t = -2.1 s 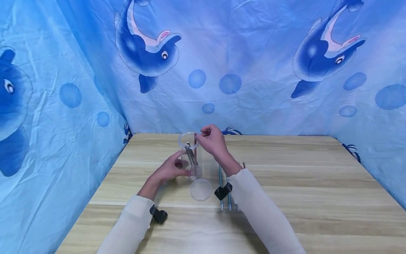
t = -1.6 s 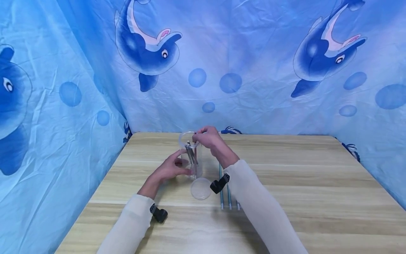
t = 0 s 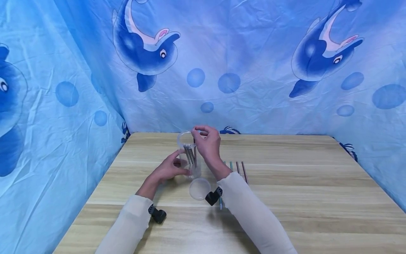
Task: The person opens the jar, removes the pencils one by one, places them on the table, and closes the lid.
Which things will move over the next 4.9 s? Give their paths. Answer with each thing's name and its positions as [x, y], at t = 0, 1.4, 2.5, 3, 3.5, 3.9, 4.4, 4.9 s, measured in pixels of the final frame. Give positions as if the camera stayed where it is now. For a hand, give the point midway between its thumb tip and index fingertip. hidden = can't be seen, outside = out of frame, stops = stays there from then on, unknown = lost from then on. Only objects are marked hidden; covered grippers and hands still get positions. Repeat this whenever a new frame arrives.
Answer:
red pencil: [195, 150] [199, 133] [205, 130] [206, 128] [216, 124] [224, 135] [229, 143] [236, 147]
right hand: [189, 129] [204, 114] [214, 116] [214, 114] [232, 110] [241, 119] [243, 124] [248, 125]

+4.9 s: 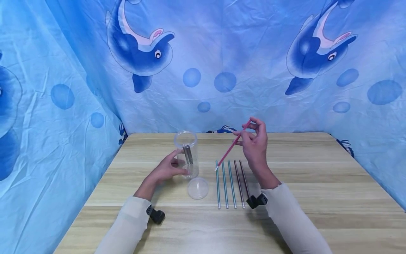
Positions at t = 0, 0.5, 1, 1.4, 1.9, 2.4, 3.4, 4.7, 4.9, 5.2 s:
red pencil: [232, 146] [246, 147] [255, 167] [254, 176] [253, 182] stops
right hand: [243, 123] [252, 125] [248, 145] [245, 156] [244, 163] stops

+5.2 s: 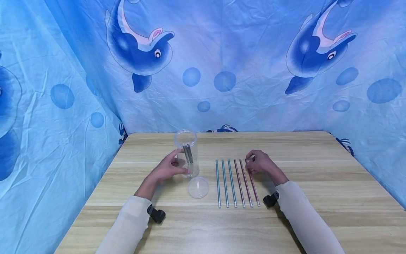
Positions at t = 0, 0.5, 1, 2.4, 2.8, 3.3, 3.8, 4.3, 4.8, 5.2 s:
black pencil: hidden hidden hidden hidden hidden [190, 157] [188, 156] [187, 153] [188, 147] [191, 137]
right hand: [244, 164] [240, 151] [217, 143] [181, 148] [181, 148] [181, 147] [181, 145] [181, 143] [184, 136] [190, 127]

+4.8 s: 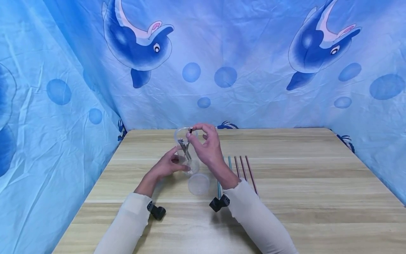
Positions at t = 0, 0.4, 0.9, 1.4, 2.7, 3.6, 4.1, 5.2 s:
black pencil: [188, 144] [191, 135] [199, 130] [207, 126] [240, 129] [257, 152] [263, 168] [263, 178]
right hand: [184, 133] [191, 124] [203, 118] [216, 113] [251, 112] [253, 128] [251, 146] [251, 159]

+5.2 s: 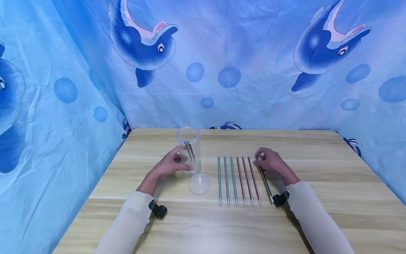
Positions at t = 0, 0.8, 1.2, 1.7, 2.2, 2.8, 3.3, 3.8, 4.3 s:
right hand: [253, 161] [252, 161] [252, 161] [252, 161] [254, 155] [217, 136] [188, 141] [180, 144] [179, 144]

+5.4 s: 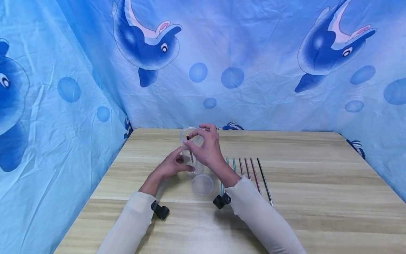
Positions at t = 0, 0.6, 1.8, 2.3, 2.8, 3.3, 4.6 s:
black pencil: [191, 153] [191, 143] [199, 135] [209, 130] [218, 126] [226, 130] [242, 152]
right hand: [183, 141] [189, 131] [202, 126] [217, 122] [233, 112] [244, 109] [242, 123]

